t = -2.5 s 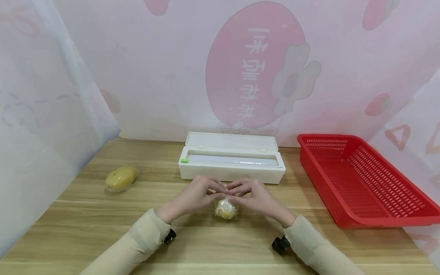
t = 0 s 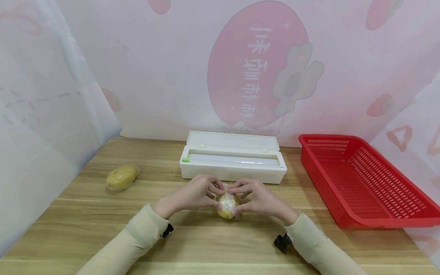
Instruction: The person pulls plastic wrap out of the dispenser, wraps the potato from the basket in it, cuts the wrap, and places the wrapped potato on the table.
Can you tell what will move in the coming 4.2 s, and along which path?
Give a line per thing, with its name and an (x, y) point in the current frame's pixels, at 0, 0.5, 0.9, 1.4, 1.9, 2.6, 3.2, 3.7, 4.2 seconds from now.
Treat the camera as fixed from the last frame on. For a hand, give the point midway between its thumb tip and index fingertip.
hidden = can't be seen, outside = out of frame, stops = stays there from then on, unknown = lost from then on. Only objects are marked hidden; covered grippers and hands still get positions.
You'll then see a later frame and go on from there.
left hand: (216, 199) (215, 198) (213, 196) (215, 197) (214, 195) (213, 192) (218, 195) (221, 218) (220, 214)
right hand: (221, 201) (221, 201) (224, 195) (223, 196) (219, 193) (220, 193) (224, 194) stops

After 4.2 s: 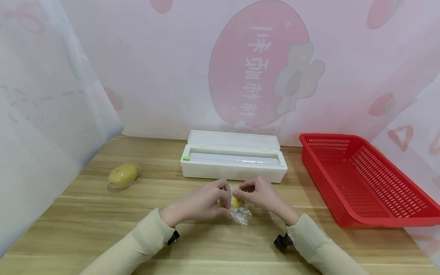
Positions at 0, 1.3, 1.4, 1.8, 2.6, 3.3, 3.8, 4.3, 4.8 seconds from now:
left hand: (220, 212) (221, 205) (221, 205) (225, 198) (225, 198) (224, 200) (225, 201) (220, 203) (216, 202)

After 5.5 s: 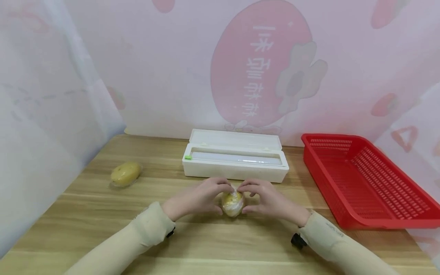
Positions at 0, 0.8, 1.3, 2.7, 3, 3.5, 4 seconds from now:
yellow potato in plastic wrap: (232, 203) (231, 207) (231, 206) (232, 206) (231, 206) (206, 197) (162, 179)
left hand: (220, 202) (220, 190) (221, 210) (224, 202) (224, 203) (201, 194) (160, 178)
right hand: (231, 200) (233, 195) (227, 203) (230, 202) (232, 198) (238, 193) (240, 191)

